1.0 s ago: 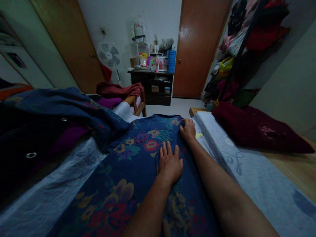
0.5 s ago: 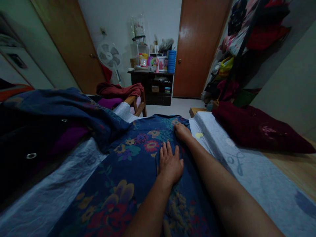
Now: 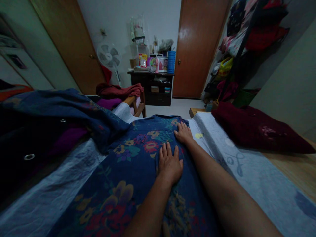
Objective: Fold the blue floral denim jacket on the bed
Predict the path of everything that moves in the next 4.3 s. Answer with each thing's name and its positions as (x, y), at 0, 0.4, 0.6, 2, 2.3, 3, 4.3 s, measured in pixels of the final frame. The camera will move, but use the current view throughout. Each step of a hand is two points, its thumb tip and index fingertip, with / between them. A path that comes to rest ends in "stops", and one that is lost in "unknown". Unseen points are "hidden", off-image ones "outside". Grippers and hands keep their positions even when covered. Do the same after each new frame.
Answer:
right hand: (174, 131)/(178, 123) (178, 123)/(179, 124) (187, 123)/(184, 121) (175, 127)/(180, 122) (179, 125)/(181, 120) (183, 127)/(184, 125) (180, 130)/(184, 126)

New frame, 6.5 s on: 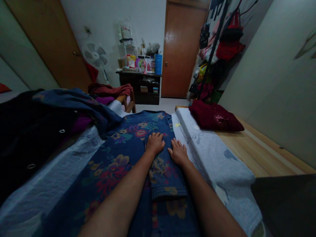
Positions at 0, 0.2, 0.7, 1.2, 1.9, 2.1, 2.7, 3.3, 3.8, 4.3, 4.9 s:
blue floral denim jacket: (136, 153) (137, 154) (136, 155) (135, 159) stops
left hand: (163, 141)/(163, 136) (163, 141)/(164, 136) (169, 171)/(169, 159) (169, 189)/(169, 171) (165, 187)/(169, 173) (163, 186)/(168, 173) (168, 208)/(168, 186) (168, 209)/(168, 187) (166, 208)/(167, 186) (165, 208)/(167, 186) (165, 202)/(168, 186)
right hand: (168, 149)/(171, 141) (170, 157)/(172, 147) (172, 165)/(173, 155) (175, 176)/(176, 162) (177, 188)/(174, 173) (171, 192)/(169, 177) (174, 200)/(173, 184) (179, 197)/(176, 186) (172, 199)/(171, 182) (180, 199)/(179, 183) (172, 181)/(171, 168)

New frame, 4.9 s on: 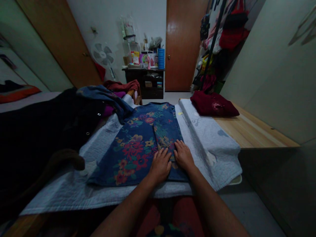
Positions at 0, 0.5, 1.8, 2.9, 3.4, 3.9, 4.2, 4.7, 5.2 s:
left hand: (170, 161)/(172, 153) (169, 153)/(166, 142) (167, 131)/(162, 125) (165, 156)/(162, 144) (165, 156)/(164, 146) (165, 158)/(165, 159) (165, 158)/(165, 159) (164, 156)/(164, 158) (163, 157)/(163, 158)
right hand: (175, 151)/(174, 143) (175, 150)/(174, 143) (175, 151)/(174, 143) (171, 149)/(169, 142) (170, 150)/(167, 143) (178, 150)/(176, 143) (173, 152)/(170, 145) stops

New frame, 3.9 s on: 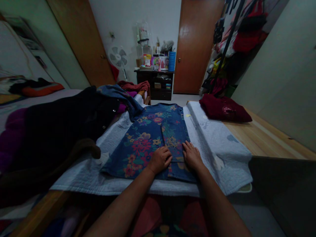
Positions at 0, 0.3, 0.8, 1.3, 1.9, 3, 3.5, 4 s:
left hand: (172, 157)/(171, 158) (172, 157)/(172, 158) (170, 155)/(170, 157) (169, 155)/(169, 157) (169, 156)/(170, 156) (169, 156)/(170, 156) (146, 122)/(144, 116) (140, 113)/(132, 105)
right hand: (184, 151)/(182, 144) (179, 153)/(177, 145) (179, 155)/(176, 146) (180, 150)/(175, 146) (169, 143)/(168, 137) (170, 134)/(169, 134) stops

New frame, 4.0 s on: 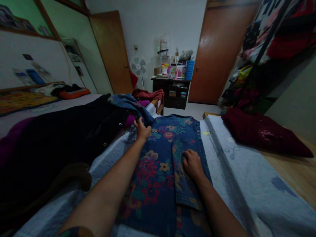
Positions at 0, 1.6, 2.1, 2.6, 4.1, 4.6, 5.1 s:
blue floral denim jacket: (162, 155) (170, 157) (169, 155) (164, 158) (180, 162) (181, 158) (179, 159)
left hand: (149, 127)/(142, 117) (171, 137)/(171, 135) (153, 154)/(157, 146) (132, 162)/(136, 151) (165, 199)/(168, 179) (158, 178)/(161, 167) (162, 182)/(159, 166)
right hand: (185, 158)/(182, 155) (185, 155)/(186, 148) unknown

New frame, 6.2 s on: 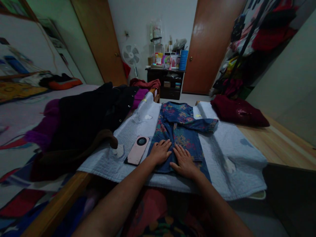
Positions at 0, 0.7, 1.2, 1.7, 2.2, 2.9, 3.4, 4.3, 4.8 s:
left hand: (171, 152)/(172, 143) (168, 157)/(168, 146) (167, 159)/(166, 147) (166, 150)/(165, 141) (166, 145)/(165, 139) (166, 139)/(165, 135) (164, 129)/(164, 129) (169, 129)/(169, 125) (170, 131)/(169, 124)
right hand: (170, 163)/(172, 148) (173, 166)/(173, 149) (173, 166)/(170, 151) (172, 166)/(169, 155) (173, 147)/(171, 146) (171, 136)/(169, 131) (174, 127)/(171, 127) (181, 124)/(180, 119) (173, 128)/(169, 125)

